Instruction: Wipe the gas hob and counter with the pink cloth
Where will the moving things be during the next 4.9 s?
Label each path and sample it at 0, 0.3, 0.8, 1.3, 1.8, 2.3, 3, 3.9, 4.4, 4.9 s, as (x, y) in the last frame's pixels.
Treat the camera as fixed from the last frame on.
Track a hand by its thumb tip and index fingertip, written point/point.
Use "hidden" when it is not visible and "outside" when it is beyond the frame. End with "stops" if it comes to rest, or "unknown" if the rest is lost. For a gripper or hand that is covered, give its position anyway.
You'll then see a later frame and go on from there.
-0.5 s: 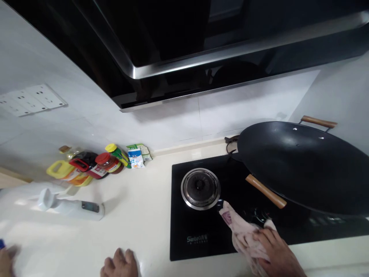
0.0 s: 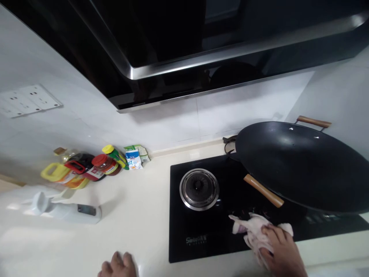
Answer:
pink cloth: (259, 235) (259, 234) (252, 236) (187, 238) (205, 218) (158, 240) (201, 219) (212, 221) (176, 253) (216, 223)
right hand: (264, 246)/(259, 232) (271, 247)/(262, 231) (261, 258)/(253, 241) (178, 266)/(173, 240) (203, 226)/(203, 216) (142, 273)/(141, 249) (199, 225)/(197, 210) (208, 228)/(207, 221) (174, 258)/(175, 253) (214, 224)/(217, 212)

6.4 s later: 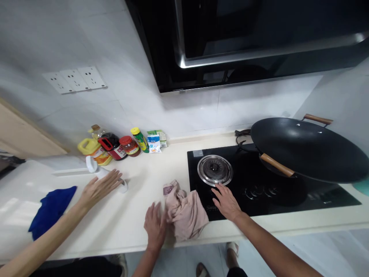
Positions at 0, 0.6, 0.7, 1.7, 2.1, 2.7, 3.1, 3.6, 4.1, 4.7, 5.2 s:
pink cloth: (186, 212) (186, 208) (187, 205) (191, 220) (181, 180) (124, 216) (175, 211) (152, 230) (154, 236) (155, 231) (162, 181)
left hand: (162, 214)/(161, 204) (192, 213)/(182, 198) (194, 207)/(185, 194) (191, 225)/(190, 215) (185, 181)/(181, 175) (127, 209)/(117, 210) (181, 212)/(178, 202) (153, 233)/(154, 223) (156, 236)/(152, 229) (154, 238)/(154, 228) (164, 176)/(160, 174)

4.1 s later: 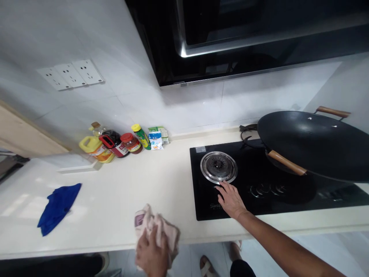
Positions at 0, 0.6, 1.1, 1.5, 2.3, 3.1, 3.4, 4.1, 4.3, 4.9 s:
pink cloth: (157, 233) (157, 229) (164, 178) (186, 167) (197, 221) (194, 190) (194, 183) (178, 157) (168, 162) (171, 169)
left hand: (159, 234)/(155, 226) (156, 236)/(156, 225) (166, 173)/(162, 171) (188, 162)/(187, 160) (200, 234)/(204, 222) (199, 192)/(194, 181) (196, 183)/(196, 176) (182, 156)/(179, 151) (170, 160)/(168, 156) (175, 167)/(170, 165)

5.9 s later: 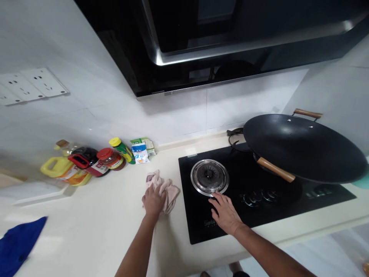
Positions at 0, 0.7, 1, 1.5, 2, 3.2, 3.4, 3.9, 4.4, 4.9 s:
pink cloth: (162, 191) (126, 247) (156, 243) (179, 251) (143, 247) (180, 226) (180, 226) (180, 226) (179, 225) (199, 196)
left hand: (162, 191)/(160, 185) (128, 244)/(123, 238) (162, 241)/(157, 231) (175, 265)/(179, 243) (143, 246)/(141, 237) (146, 249)/(144, 236) (143, 249)/(133, 239) (143, 243)/(132, 237) stops
right hand: (214, 208)/(208, 201) (214, 209)/(208, 201) (214, 209)/(208, 201) (214, 209)/(208, 202) (213, 209)/(208, 202) (214, 209)/(208, 202) (214, 209)/(208, 202) (215, 209)/(209, 202) (176, 259)/(170, 231) (197, 203)/(197, 197)

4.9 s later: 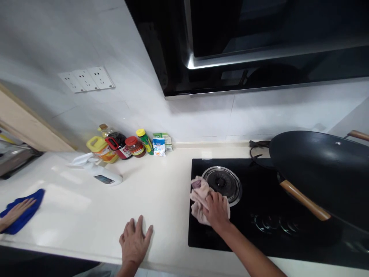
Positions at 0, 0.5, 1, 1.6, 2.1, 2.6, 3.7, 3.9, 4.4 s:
pink cloth: (206, 201) (200, 213) (224, 215) (239, 222) (221, 218) (232, 215) (208, 231) (189, 239) (231, 240)
right hand: (203, 207)/(204, 201) (192, 229)/(190, 212) (216, 214)/(216, 206) (232, 225)/(231, 214) (211, 225)/(213, 211) (227, 210)/(227, 205) (200, 245)/(198, 234) (181, 266)/(180, 245) (234, 257)/(230, 243)

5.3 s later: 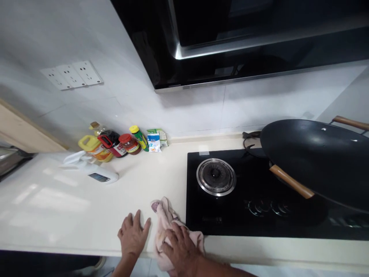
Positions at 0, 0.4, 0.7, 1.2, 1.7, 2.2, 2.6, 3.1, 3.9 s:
pink cloth: (174, 235) (201, 246) (226, 242) (211, 230) (206, 211) (210, 194) (204, 189) (219, 197) (224, 176)
left hand: (145, 219)/(138, 212) (146, 220)/(142, 211) (175, 219)/(175, 206) (179, 220)/(180, 205) (180, 220)/(180, 206) (179, 220)/(180, 206) (180, 219)/(179, 206) (180, 220)/(180, 206) (181, 222)/(180, 206)
right hand: (167, 272)/(162, 249) outside/(201, 253) (240, 272)/(232, 252) (208, 234)/(205, 221) (200, 216)/(200, 208) (206, 192)/(204, 183) (199, 183)/(198, 175) (216, 192)/(215, 186) (225, 166)/(229, 166)

